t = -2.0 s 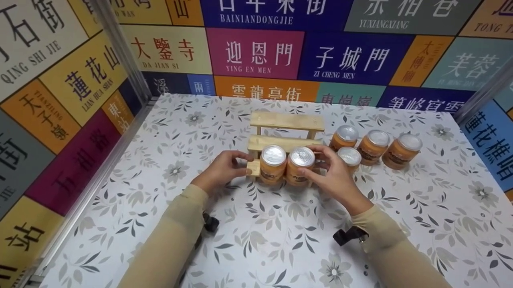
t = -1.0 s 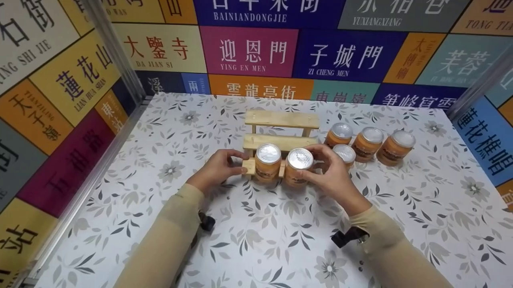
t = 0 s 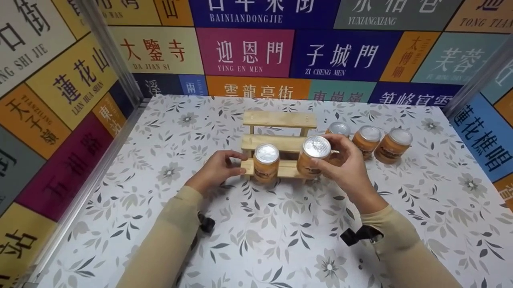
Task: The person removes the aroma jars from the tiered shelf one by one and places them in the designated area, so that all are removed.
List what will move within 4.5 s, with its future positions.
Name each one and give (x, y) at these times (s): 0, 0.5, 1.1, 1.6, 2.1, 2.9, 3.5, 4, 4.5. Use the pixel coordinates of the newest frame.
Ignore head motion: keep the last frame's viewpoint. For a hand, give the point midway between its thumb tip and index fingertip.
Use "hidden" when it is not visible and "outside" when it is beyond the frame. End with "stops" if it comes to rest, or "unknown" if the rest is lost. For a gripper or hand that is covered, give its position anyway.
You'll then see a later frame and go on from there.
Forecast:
orange aroma jar with silver lid: (313, 156) (329, 153) (357, 152) (375, 156) (377, 158) (371, 163) stops
right hand: (321, 146) (338, 140) (367, 140) (386, 144) (387, 147) (382, 152) (382, 152) (379, 145) (351, 149)

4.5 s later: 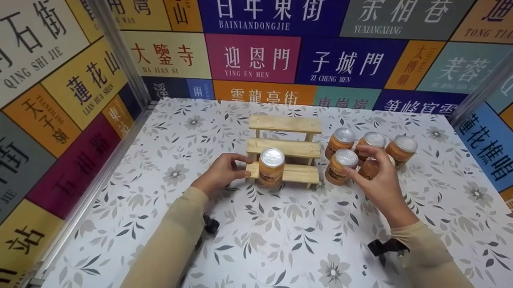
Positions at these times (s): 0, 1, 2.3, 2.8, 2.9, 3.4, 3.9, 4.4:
orange aroma jar with silver lid: (271, 167) (271, 167) (271, 168) (288, 167) (293, 167) (318, 162) (344, 158) (375, 152)
right hand: (356, 155) (292, 161) (279, 159) (296, 158) (302, 158) (327, 153) (356, 148) (389, 140)

